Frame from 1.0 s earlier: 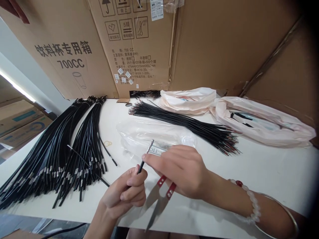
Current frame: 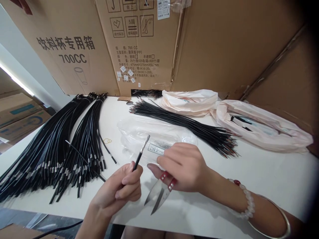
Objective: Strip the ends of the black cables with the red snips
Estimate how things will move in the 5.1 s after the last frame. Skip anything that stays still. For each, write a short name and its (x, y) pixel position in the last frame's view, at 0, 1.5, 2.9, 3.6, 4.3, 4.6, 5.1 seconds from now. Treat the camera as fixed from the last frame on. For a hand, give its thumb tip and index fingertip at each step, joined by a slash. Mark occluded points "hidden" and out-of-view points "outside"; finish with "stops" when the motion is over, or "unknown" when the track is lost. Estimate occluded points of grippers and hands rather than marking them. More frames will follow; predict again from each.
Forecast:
red-handled snips: (164, 185) (160, 132) (157, 134) (156, 136) stops
single black cable: (137, 163) (119, 95) (113, 100) (106, 102) (103, 106) (97, 109) (94, 112)
left hand: (135, 161)/(124, 183) (142, 117)/(138, 122) (143, 121)/(140, 126) (142, 123)/(137, 127) (143, 124)/(137, 131) stops
right hand: (152, 163)/(165, 169) (154, 129)/(157, 134) (151, 131)/(153, 139) (154, 137)/(160, 144) (149, 135)/(152, 145) (150, 135)/(154, 143) (157, 139)/(161, 145)

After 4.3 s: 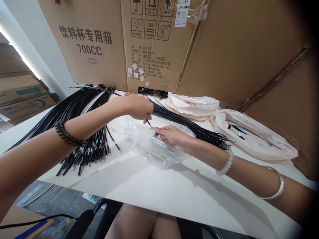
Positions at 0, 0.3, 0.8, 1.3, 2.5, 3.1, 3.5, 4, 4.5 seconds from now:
red-handled snips: (160, 132) (160, 131) (161, 132) (179, 115) (172, 130) (171, 132) (172, 131) (173, 130) (175, 128)
single black cable: (118, 95) (113, 97) (108, 99) (104, 115) (146, 131) stops
left hand: (150, 117)/(143, 123) (150, 116)/(144, 124) (150, 117)/(143, 123) (146, 113)/(141, 118) (143, 133)/(143, 132) (143, 130)/(141, 135) (142, 129)/(141, 136) (143, 128)/(139, 140) (143, 127)/(139, 139)
right hand: (154, 128)/(156, 137) (154, 128)/(157, 136) (160, 133)/(163, 138) (170, 111)/(174, 119) (166, 131)/(173, 139) (165, 132)/(172, 140) (165, 132)/(172, 139) (167, 132)/(176, 138) (170, 129)/(176, 134)

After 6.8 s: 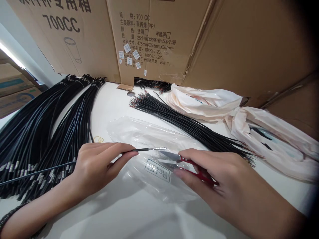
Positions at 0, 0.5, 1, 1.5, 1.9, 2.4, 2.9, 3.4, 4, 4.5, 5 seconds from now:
red-handled snips: (184, 163) (182, 149) (180, 147) (177, 151) (174, 151) (171, 156) (171, 155) (168, 155) (173, 128) (165, 135) (162, 145)
single black cable: (139, 150) (136, 146) (135, 146) (136, 149) (133, 147) (134, 149) (135, 149) (137, 145) (136, 141) (136, 142) (123, 151)
blue-silver foil strip: hidden hidden hidden hidden hidden hidden hidden hidden hidden (153, 135) (147, 146)
left hand: (136, 151)/(132, 153) (130, 149)/(127, 149) (130, 149)/(126, 150) (133, 152)/(128, 153) (128, 152)/(126, 158) (132, 151)/(127, 159) (131, 153)/(128, 161) (132, 151)/(128, 160) (134, 144)/(128, 154) (133, 145)/(129, 155) (118, 151)/(112, 169)
right hand: (179, 169)/(187, 177) (175, 148)/(184, 166) (173, 146)/(180, 163) (167, 151)/(176, 166) (166, 154)/(166, 164) (161, 157)/(163, 170) (161, 154)/(162, 167) (159, 154)/(162, 169) (153, 136)/(162, 136) (143, 144)/(152, 142) (125, 163)/(141, 149)

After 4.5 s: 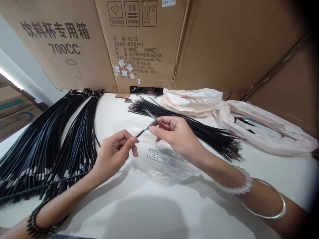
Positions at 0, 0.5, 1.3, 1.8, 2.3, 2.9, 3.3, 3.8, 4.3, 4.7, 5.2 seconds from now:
red-handled snips: (159, 123) (157, 124) (149, 123) (194, 71) hidden hidden (208, 70) (188, 85) (202, 87) (191, 96) (192, 89)
single black cable: (139, 135) (130, 139) (128, 134) (138, 96) (156, 91) (150, 99) (152, 97) (148, 94) (143, 101) (140, 100) (140, 99)
blue-silver foil strip: (151, 125) (147, 126) (139, 128) (166, 77) hidden hidden (186, 76) (172, 87) (198, 90) (188, 99) hidden
left hand: (137, 137)/(134, 147) (127, 137)/(123, 155) (123, 136)/(130, 137) (137, 100)/(140, 105) (150, 99)/(161, 91) (163, 73)/(152, 117) (170, 93)/(152, 102) (148, 90)/(143, 116) (137, 102)/(143, 103) (134, 101)/(140, 105) (135, 100)/(139, 101)
right hand: (144, 131)/(151, 131) (134, 136)/(144, 131) (131, 131)/(153, 138) unknown

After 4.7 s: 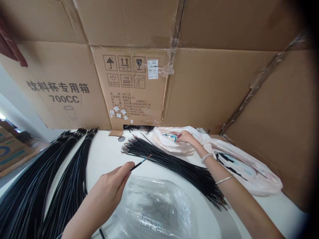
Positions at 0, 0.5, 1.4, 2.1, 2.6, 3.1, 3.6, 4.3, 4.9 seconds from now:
red-handled snips: (177, 135) (177, 133) (167, 204) (156, 202) (155, 204) (156, 211) (155, 205) (154, 198) (154, 197)
single black cable: (134, 167) (134, 167) (143, 202) (139, 216) (138, 218) (137, 226) (138, 219) (139, 202) (138, 202)
left hand: (128, 173)/(134, 170) (129, 172)/(132, 168) (145, 206)/(143, 213) (138, 221)/(139, 232) (134, 225)/(140, 225) (132, 233)/(137, 238) (138, 230)/(137, 235) (136, 203)/(136, 209) (137, 204)/(135, 212)
right hand: (176, 139)/(178, 138) (174, 133)/(177, 134) (162, 208)/(157, 193) (154, 206)/(151, 200) (152, 207)/(151, 206) (153, 215)/(152, 216) (148, 206)/(150, 221) (147, 197)/(151, 209) (149, 194)/(152, 208)

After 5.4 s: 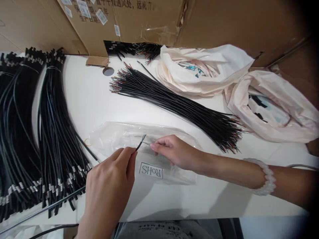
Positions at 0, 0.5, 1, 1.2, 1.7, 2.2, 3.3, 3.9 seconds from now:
right hand: (149, 144)/(157, 157) (151, 140)/(157, 154) (152, 144)/(159, 158) (152, 144)/(159, 158) (151, 144)/(160, 158) (153, 145)/(170, 156) (149, 147)/(159, 165) (150, 146)/(160, 164)

